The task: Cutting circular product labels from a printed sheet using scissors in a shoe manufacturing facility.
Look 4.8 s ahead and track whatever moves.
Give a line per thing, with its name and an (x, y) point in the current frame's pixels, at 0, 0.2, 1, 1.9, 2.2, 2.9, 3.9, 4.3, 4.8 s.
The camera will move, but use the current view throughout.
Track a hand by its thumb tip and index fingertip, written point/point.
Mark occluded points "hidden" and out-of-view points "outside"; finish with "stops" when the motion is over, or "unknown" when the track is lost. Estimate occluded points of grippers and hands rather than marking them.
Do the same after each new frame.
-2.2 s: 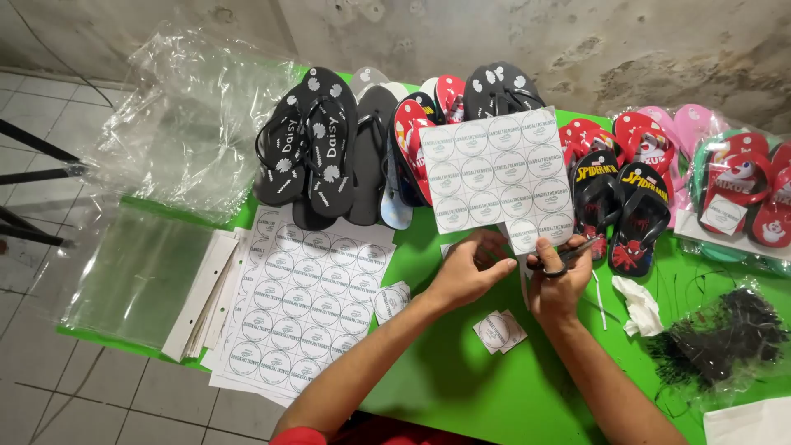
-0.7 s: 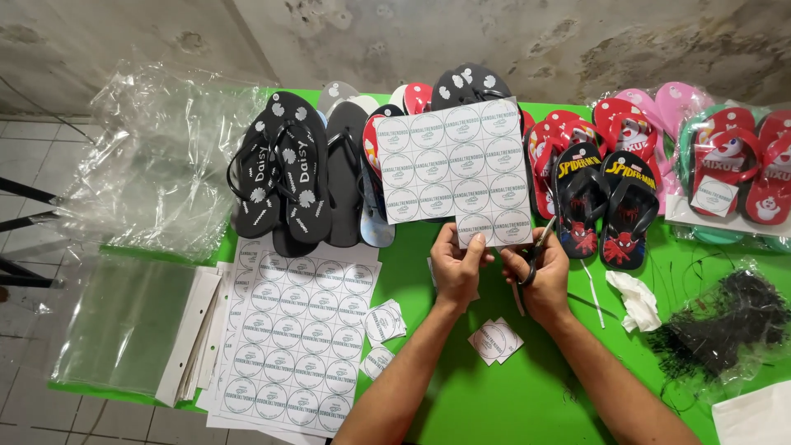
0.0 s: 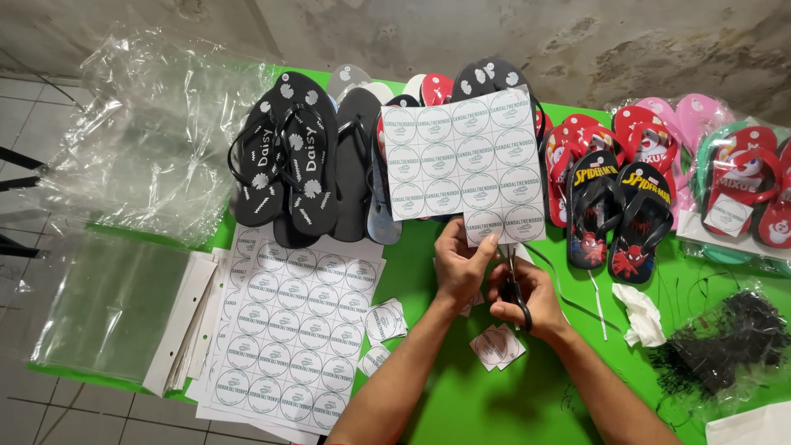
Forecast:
left hand: (493, 237)/(484, 232) (491, 239)/(485, 236) (506, 245)/(491, 231) (506, 248)/(493, 236) (506, 249)/(492, 238) (509, 246)/(495, 236) (509, 248)/(494, 237) (514, 248)/(500, 238) (517, 249)/(501, 241)
right hand: (487, 310)/(492, 279) (481, 311)/(493, 270) (492, 298)/(508, 265) (496, 294)/(511, 266) (494, 291)/(510, 263) (495, 294)/(510, 267) (498, 291)/(516, 266) stops

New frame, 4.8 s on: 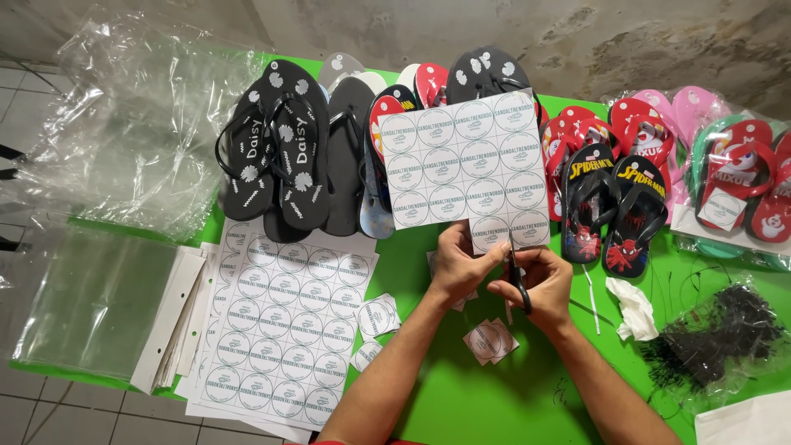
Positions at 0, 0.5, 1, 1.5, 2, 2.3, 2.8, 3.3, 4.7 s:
left hand: (511, 244)/(495, 235) (514, 243)/(496, 237) (512, 247)/(495, 239) (511, 246)/(494, 236) (493, 229)/(488, 247) (497, 233)/(494, 248) stops
right hand: (494, 287)/(512, 261) (496, 282)/(514, 259) (499, 280)/(518, 257) (493, 280)/(523, 242) (486, 283)/(506, 267) stops

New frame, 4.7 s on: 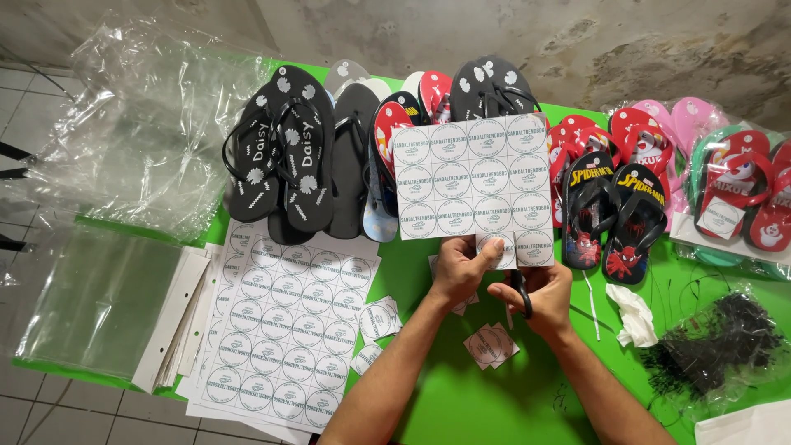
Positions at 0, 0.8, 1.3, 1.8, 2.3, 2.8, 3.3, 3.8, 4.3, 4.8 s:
printed label sheet with notched edge: (472, 180) (473, 180) (449, 171) (439, 177) (517, 173) (522, 182) (517, 169) (521, 172) stops
black-handled scissors: (518, 278) (517, 279) (500, 303) (545, 271) (557, 254) (554, 251) (514, 281) (511, 278) stops
left hand: (502, 241)/(498, 252) (494, 245)/(493, 250) (474, 235)/(475, 235) (494, 240)/(474, 245) (490, 245)/(468, 215) (494, 247)/(486, 244) (480, 230)/(477, 228) (490, 242)/(482, 229) (492, 244)/(486, 233) (495, 246)/(487, 234)
right hand: (488, 285)/(510, 276) (486, 286)/(509, 277) (487, 333)/(491, 300) (520, 289)/(535, 263) (528, 252)/(551, 243) (527, 252)/(548, 242) (494, 303)/(500, 277) (491, 299)/(496, 276) stops

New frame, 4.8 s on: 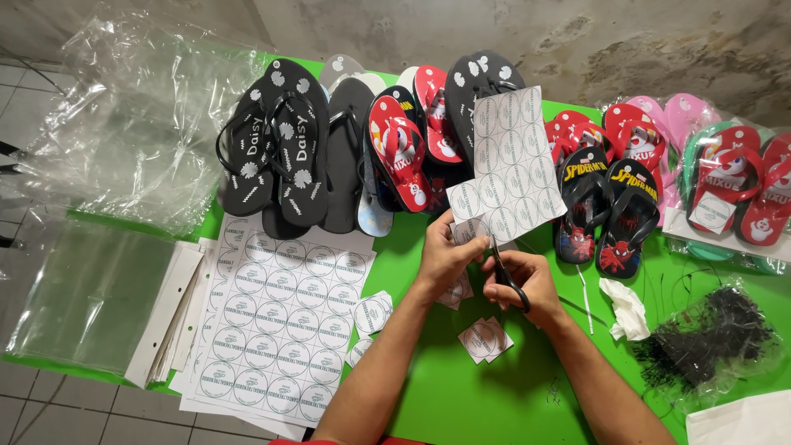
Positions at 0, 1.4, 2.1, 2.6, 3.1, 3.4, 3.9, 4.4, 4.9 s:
left hand: (489, 239)/(481, 226) (487, 240)/(478, 225) (487, 239)/(477, 225) (486, 238)/(475, 225) (488, 240)/(477, 226) (488, 240)/(477, 228) (489, 241)/(478, 228) (491, 242)/(481, 228) (468, 216)/(468, 221)

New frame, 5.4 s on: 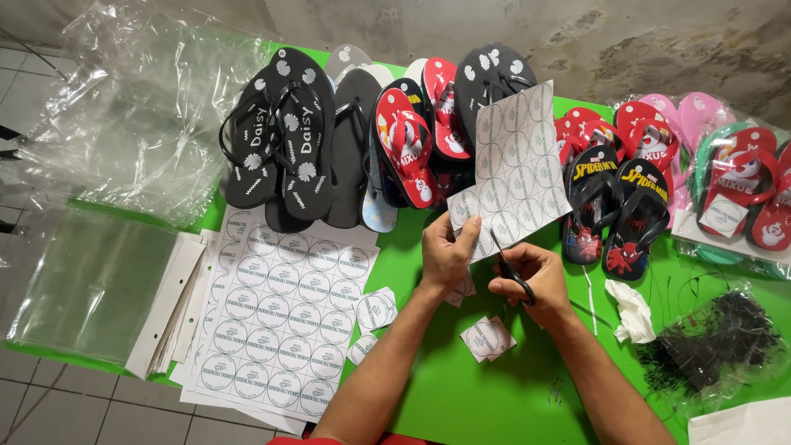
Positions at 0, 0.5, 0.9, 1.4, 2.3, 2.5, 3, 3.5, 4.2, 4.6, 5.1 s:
printed label sheet with notched edge: (518, 169) (517, 170) (518, 170) (521, 173) (522, 176) (522, 177) (523, 177) (525, 181) stops

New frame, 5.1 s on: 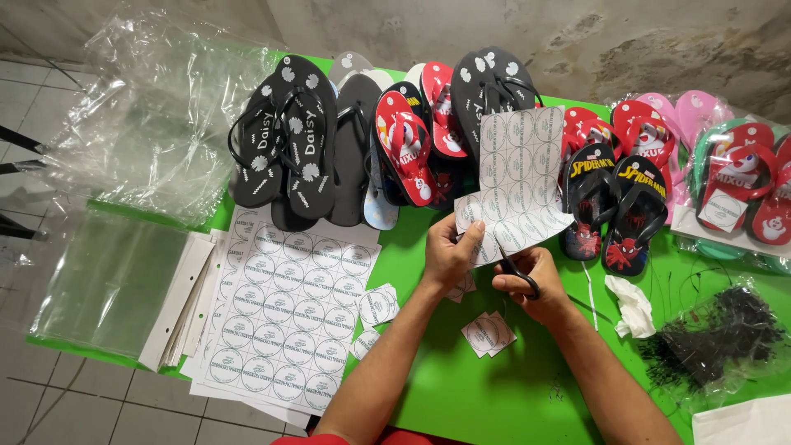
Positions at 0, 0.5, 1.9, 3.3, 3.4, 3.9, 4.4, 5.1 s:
printed label sheet with notched edge: (522, 182) (519, 181) (514, 183) (520, 176) (524, 178) (496, 202) (448, 168) (491, 220)
black-handled scissors: (509, 262) (528, 257) (532, 245) (548, 247) (552, 253) (547, 264) (549, 249) (572, 254)
small square printed label: hidden (494, 250) (463, 264) (463, 264) (463, 264) (463, 264) (463, 264) hidden
left hand: (479, 223)/(478, 233) (482, 239)/(472, 250) outside unknown
right hand: (490, 282)/(504, 270) (510, 270)/(515, 246) (520, 271)/(515, 258) (516, 251)/(536, 259) (518, 253)/(541, 266) (515, 274)/(534, 246) (529, 254)/(534, 225) (549, 263)/(557, 274)

